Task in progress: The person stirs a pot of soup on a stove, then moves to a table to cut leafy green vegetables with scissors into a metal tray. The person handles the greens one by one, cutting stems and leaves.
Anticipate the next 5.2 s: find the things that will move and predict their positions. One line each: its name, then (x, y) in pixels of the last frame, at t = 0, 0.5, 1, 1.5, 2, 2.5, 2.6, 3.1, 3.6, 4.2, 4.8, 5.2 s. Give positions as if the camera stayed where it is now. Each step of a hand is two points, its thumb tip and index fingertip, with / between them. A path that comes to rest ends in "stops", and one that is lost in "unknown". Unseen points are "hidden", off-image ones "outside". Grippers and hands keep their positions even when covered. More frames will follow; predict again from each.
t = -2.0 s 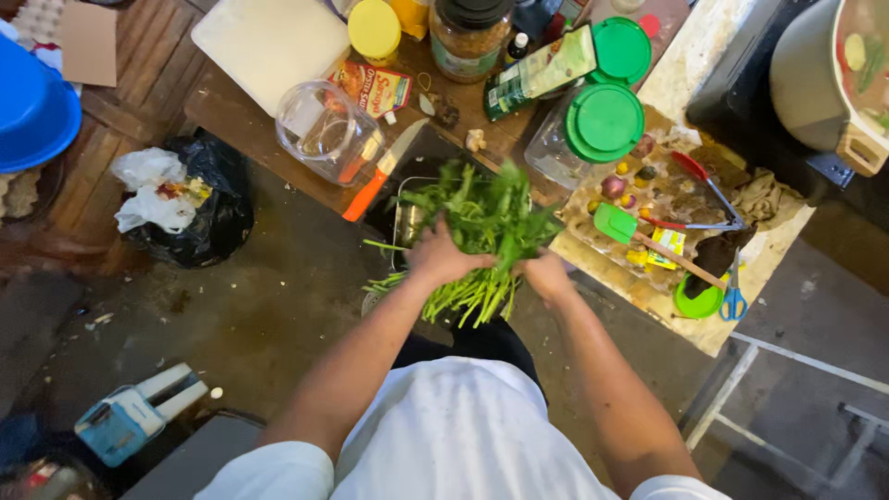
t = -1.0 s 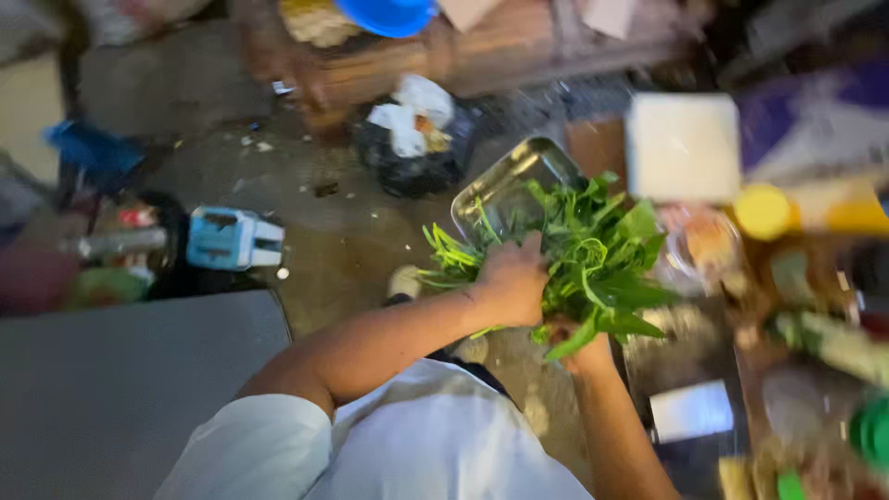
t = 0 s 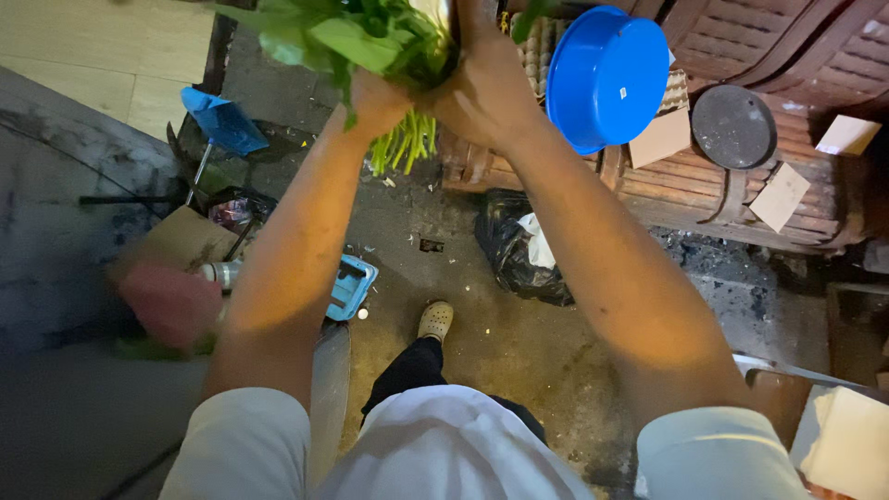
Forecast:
bunch of leafy greens: (382, 49) (413, 36) (549, 206) outside outside outside outside outside outside outside outside outside
rectangular metal tray: (424, 21) (475, 12) (553, 176) outside outside outside outside outside stops
left hand: (435, 80)/(427, 43) (423, 71)/(418, 40) (589, 308)/(604, 278) outside outside outside outside (846, 498)/outside outside (836, 474)/outside outside outside
right hand: (395, 82)/outside (502, 73)/outside (565, 282)/(610, 253) outside outside outside outside outside outside outside outside outside

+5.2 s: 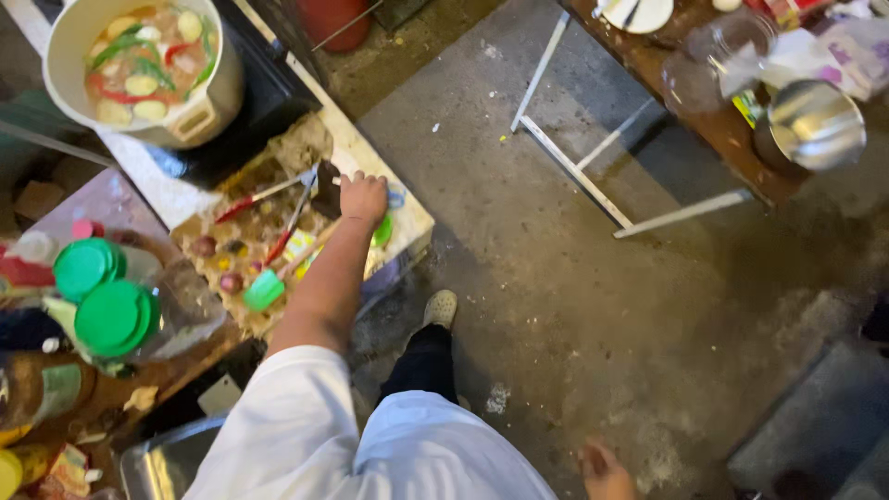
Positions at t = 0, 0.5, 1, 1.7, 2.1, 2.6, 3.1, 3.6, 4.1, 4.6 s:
blue-handled scissors: (390, 196) (420, 239) (303, 464) outside outside (179, 499) outside outside outside (191, 484)
leafy green sprig: hidden hidden hidden hidden hidden outside (63, 482) (163, 447) (148, 444) (166, 443)
left hand: (381, 187)/(381, 187) (398, 238)/(405, 232) (301, 458)/(308, 452) outside outside outside outside (150, 467)/(165, 453) (136, 460)/(153, 452) (156, 457)/(175, 447)
right hand: (583, 430)/(585, 420) (531, 317)/(522, 317) (367, 380)/(369, 387) outside outside/(226, 475) outside/(216, 474) outside/(221, 488) outside (232, 498)/(238, 487) (212, 475)/(212, 480)

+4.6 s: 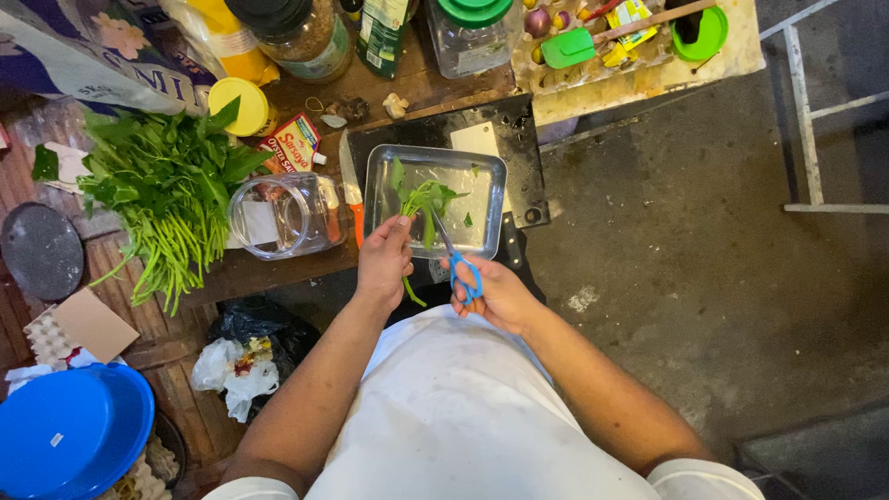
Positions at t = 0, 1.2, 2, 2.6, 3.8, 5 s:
blue-handled scissors: (457, 261) (463, 264) (462, 278) (478, 257) (475, 273) (492, 260)
leafy green sprig: (414, 211) (414, 216) (415, 231) (420, 226) (406, 222) (293, 174)
left hand: (405, 220)/(415, 219) (411, 230)/(407, 223) (411, 235)/(410, 230) (412, 237)/(420, 228) (398, 228)/(396, 221) (243, 223)/(244, 192)
right hand: (463, 263)/(442, 267) (461, 273)/(448, 267) (456, 299)/(457, 278) (469, 276)/(485, 252) (473, 269)/(462, 284) (482, 265)/(485, 276)

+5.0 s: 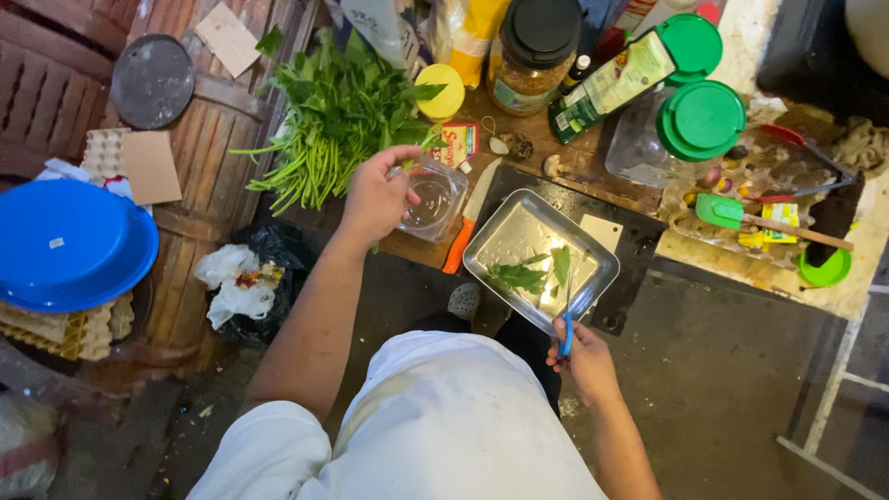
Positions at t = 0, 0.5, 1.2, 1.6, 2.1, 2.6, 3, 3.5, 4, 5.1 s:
blue-handled scissors: (568, 321) (557, 316) (562, 315) (565, 319) (546, 309) (560, 308) (563, 325) (572, 325) (565, 322) (555, 310)
leafy green sprig: (424, 150) (478, 193) stops
leafy green sprig: hidden hidden (314, 124) (396, 119) (565, 252) (567, 266) (492, 175) hidden hidden hidden
leafy green sprig: hidden hidden hidden hidden hidden hidden hidden hidden (320, 112) (575, 253)
left hand: (402, 176)/(418, 152) (449, 191)/(454, 175) (309, 133)/(303, 129) (375, 144)/(377, 118) (547, 260)/(547, 249) (554, 280)/(554, 268) (482, 187)/(486, 179) (329, 169)/(311, 169) (324, 131)/(313, 129) (557, 268)/(552, 258)
right hand: (560, 321)/(552, 330) (549, 317)/(542, 327) (552, 316)/(547, 329) (554, 322)/(547, 318) (540, 321)/(530, 301) (550, 313)/(541, 306) (572, 326)/(546, 326) (577, 323)/(553, 326) (567, 319)/(546, 322) (543, 319)/(538, 302)

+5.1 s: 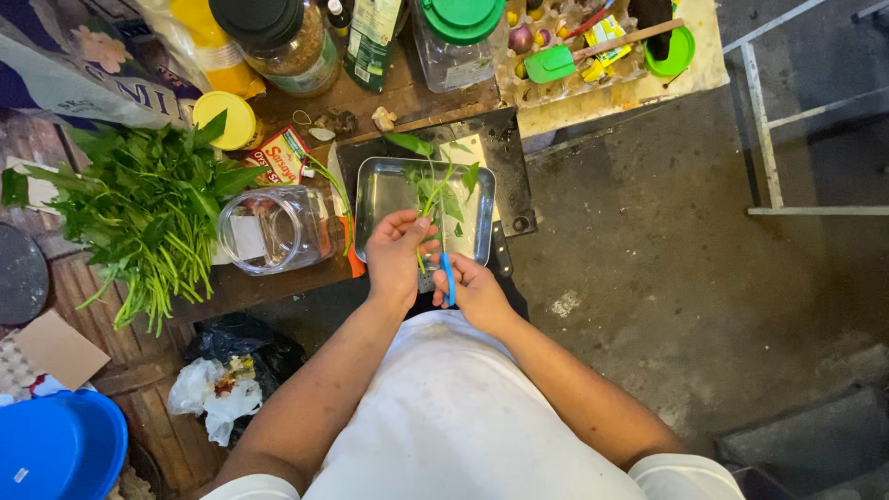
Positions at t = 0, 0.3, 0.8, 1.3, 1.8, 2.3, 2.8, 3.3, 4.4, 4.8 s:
blue-handled scissors: (446, 260) (446, 266) (464, 262) (469, 269) (459, 285) (462, 290) (481, 278) (485, 280) (477, 281) (443, 298)
leafy green sprig: (432, 199) (432, 201) (428, 219) (416, 230) (412, 228) (404, 220) hidden hidden hidden hidden
forked leafy green stalks: hidden hidden hidden hidden hidden hidden hidden (95, 217) (89, 166) (305, 159)
left hand: (422, 221)/(416, 215) (420, 222)/(414, 216) (414, 239)/(411, 230) (397, 246)/(397, 235) (407, 244)/(408, 240) (403, 238)/(405, 234) (213, 150)/(211, 138) (96, 223)/(91, 218) (110, 204)/(95, 209) (279, 212)/(265, 207)
right hand: (437, 274)/(429, 260) (439, 280)/(432, 266) (456, 276)/(452, 267) (463, 287)/(465, 272) (455, 300)/(452, 298) (458, 300)/(451, 302) (474, 287)/(469, 289) (478, 294)/(480, 288) (469, 297)/(471, 286) (440, 320)/(425, 294)

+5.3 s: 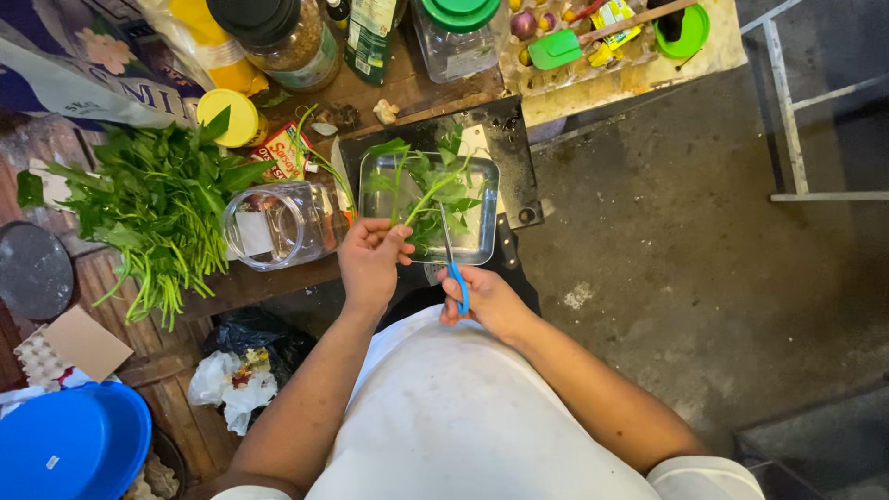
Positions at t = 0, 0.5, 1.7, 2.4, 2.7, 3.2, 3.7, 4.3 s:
blue-handled scissors: (454, 271) (467, 245) (502, 262) (455, 280) (465, 274) (474, 264) (460, 284) (481, 274)
forked leafy green stalks: (417, 201) (412, 211) (411, 233) (419, 224) (418, 222) (419, 235) (410, 223) (301, 151)
left hand: (401, 227)/(393, 224) (396, 236)/(391, 235) (381, 249)/(381, 248) (409, 241)/(405, 235) (405, 240)/(400, 237) (397, 252)/(391, 245) (396, 239)/(385, 234) (307, 180)/(287, 169)
right hand: (449, 278)/(437, 280) (472, 246)/(453, 253) (502, 279)/(494, 264) (457, 288)/(445, 300) (469, 284)/(453, 289) (468, 278)/(463, 276) (459, 297)/(453, 302) (474, 288)/(469, 287)

